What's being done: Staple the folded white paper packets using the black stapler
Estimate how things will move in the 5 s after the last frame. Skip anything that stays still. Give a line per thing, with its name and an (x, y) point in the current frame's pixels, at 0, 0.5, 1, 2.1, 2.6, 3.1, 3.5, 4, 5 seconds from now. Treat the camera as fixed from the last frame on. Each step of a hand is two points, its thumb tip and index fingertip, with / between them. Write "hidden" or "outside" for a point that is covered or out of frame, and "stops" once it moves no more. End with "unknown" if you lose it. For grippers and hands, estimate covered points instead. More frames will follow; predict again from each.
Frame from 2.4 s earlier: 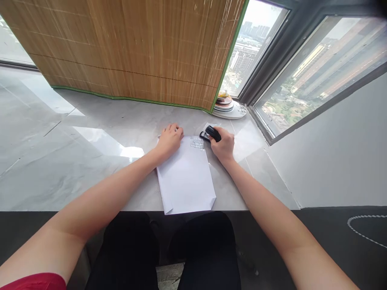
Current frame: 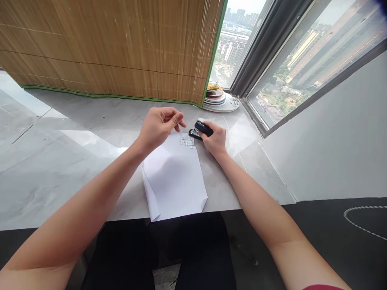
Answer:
black stapler: (201, 130) (203, 132) (208, 138) (203, 141) (203, 140) (203, 141) (203, 141) (202, 140) (200, 137)
left hand: (190, 116)/(182, 127) (179, 133)/(179, 135) (175, 128)/(175, 131) (194, 154)/(197, 143) (194, 154)/(198, 140) (194, 154)/(197, 139) (194, 153)/(197, 140) (194, 154)/(198, 141) (193, 154)/(197, 135)
right hand: (200, 132)/(200, 125) (201, 131)/(201, 124) (202, 140)/(200, 134) (193, 138)/(187, 134) (193, 136)/(188, 133) (193, 137)/(188, 134) (192, 137)/(188, 134) (192, 137)/(187, 133) (193, 135)/(189, 130)

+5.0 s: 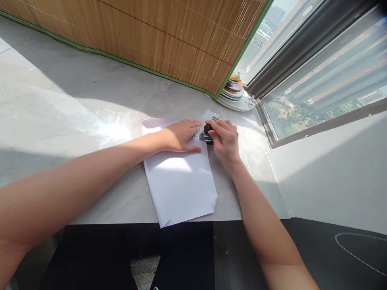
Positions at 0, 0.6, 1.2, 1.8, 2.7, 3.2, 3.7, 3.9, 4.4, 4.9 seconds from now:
black stapler: (209, 133) (219, 129) (216, 127) (215, 125) (177, 142) (176, 140) (213, 148) (215, 150) stops
folded white paper packet: (180, 173) (181, 173) (181, 171) (180, 169) (180, 169) (178, 170) (211, 171) (215, 172) stops
left hand: (200, 151)/(207, 130) (198, 148)/(200, 138) (196, 147)/(197, 141) (155, 78)/(139, 93) (122, 50)/(116, 77) (148, 69)/(132, 85) (151, 71)/(134, 87) (149, 69)/(132, 87) (164, 84)/(147, 97) (179, 127)/(157, 124)
right hand: (207, 130)/(202, 122) (222, 122)/(218, 119) (216, 128)/(217, 123) (221, 129)/(219, 122) (228, 134)/(226, 146) (176, 153)/(173, 135) (224, 150)/(221, 145) (244, 153)/(239, 166) (243, 157)/(241, 162) (244, 155)/(241, 161)

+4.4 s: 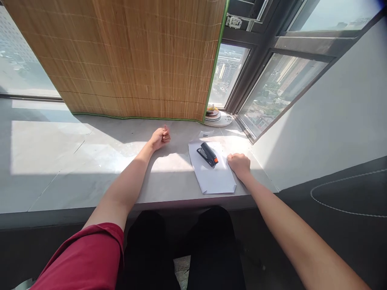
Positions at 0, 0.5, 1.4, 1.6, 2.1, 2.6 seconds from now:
left hand: (171, 126)/(163, 134) (183, 146)/(171, 147) (184, 235)/(173, 212) (172, 258)/(168, 239) (172, 251)/(169, 240) (168, 257)/(165, 240)
right hand: (232, 157)/(233, 161) (232, 155)/(233, 161) (232, 156)/(233, 161) (231, 155)/(233, 161) (231, 155)/(233, 161) (211, 145)/(207, 137)

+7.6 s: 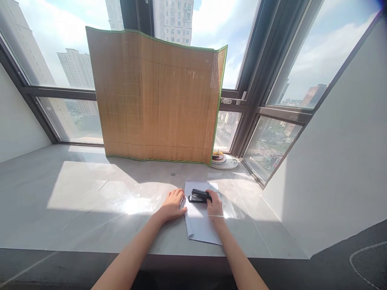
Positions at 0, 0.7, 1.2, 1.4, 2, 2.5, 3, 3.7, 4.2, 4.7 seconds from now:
black stapler: (200, 197) (199, 197) (196, 197) (186, 202) (199, 205) stops
small strip of staples: (173, 174) (173, 174) (173, 174) (173, 174) (173, 174) (173, 174) (173, 174) (173, 174) (174, 176) (175, 197)
small strip of staples: hidden hidden hidden hidden hidden (168, 198) (215, 179) (223, 178) stops
left hand: (185, 208)/(185, 201) (187, 209)/(185, 194) (165, 187)/(172, 185) (165, 191)/(174, 187) (169, 197)/(168, 191) (162, 190)/(169, 187) (155, 192)/(155, 203) (163, 190)/(160, 199) (176, 178)/(174, 177) (176, 193)/(176, 193)
right hand: (208, 200)/(204, 192) (209, 200)/(209, 193) (201, 201)/(197, 196) (193, 210)/(183, 206) (200, 206)/(203, 201) (168, 203)/(163, 206) (215, 182)/(213, 182) (226, 192)/(224, 191) stops

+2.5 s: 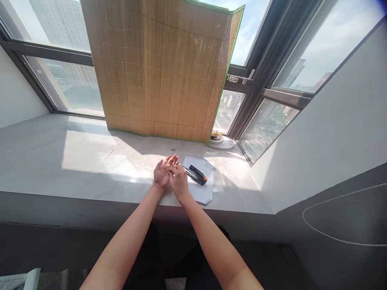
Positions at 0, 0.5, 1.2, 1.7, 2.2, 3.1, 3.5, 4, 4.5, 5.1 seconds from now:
black stapler: (197, 175) (197, 175) (197, 175) (197, 175) (197, 175) (196, 175) (196, 175) (200, 173) (196, 182) (223, 164)
small strip of staples: (173, 150) (173, 150) (173, 150) (174, 150) (174, 167) hidden hidden hidden hidden hidden
small strip of staples: (169, 166) (211, 153) (218, 155) stops
left hand: (164, 159)/(170, 157) (158, 160)/(157, 169) (164, 159)/(162, 167) (175, 152)/(174, 150) (175, 163)/(175, 163) (184, 171)/(187, 171) (185, 173)/(187, 173) (186, 173)/(187, 171) (190, 190)/(190, 167) (187, 175)/(184, 175)
right hand: (169, 170)/(165, 172) (211, 156)/(208, 156) (219, 166)/(217, 165) (218, 166)/(217, 167) (218, 166)/(217, 166) (198, 178)/(197, 173) (198, 178)/(197, 173) (201, 176)/(200, 170) (197, 185)/(194, 180) (223, 166)/(225, 163)

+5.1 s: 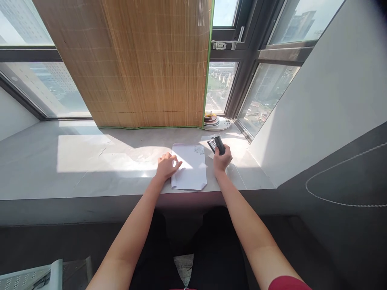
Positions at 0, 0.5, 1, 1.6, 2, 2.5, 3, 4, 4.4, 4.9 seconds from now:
black stapler: (217, 146) (213, 148) (208, 144) (209, 148) (207, 149) (207, 150) (205, 152) (210, 146) (192, 151) (192, 156)
folded white paper packet: (189, 168) (189, 170) (191, 172) (193, 174) (194, 175) (194, 176) (194, 175) (193, 171) stops
left hand: (181, 162)/(178, 163) (188, 148)/(190, 146) (186, 144)/(187, 146) (188, 144)/(189, 147) (189, 145)/(189, 147) (189, 145)/(189, 147) (189, 145)/(189, 146) (188, 147)/(189, 146) (187, 144)/(186, 141) (181, 137)/(182, 138)
right hand: (217, 148)/(219, 145) (213, 149)/(215, 148) (208, 146)/(208, 143) (204, 149)/(201, 145) (202, 149)/(198, 146) (203, 149)/(198, 148) (202, 151)/(199, 151) (209, 147)/(210, 144) (192, 153)/(193, 151) (211, 145)/(215, 153)

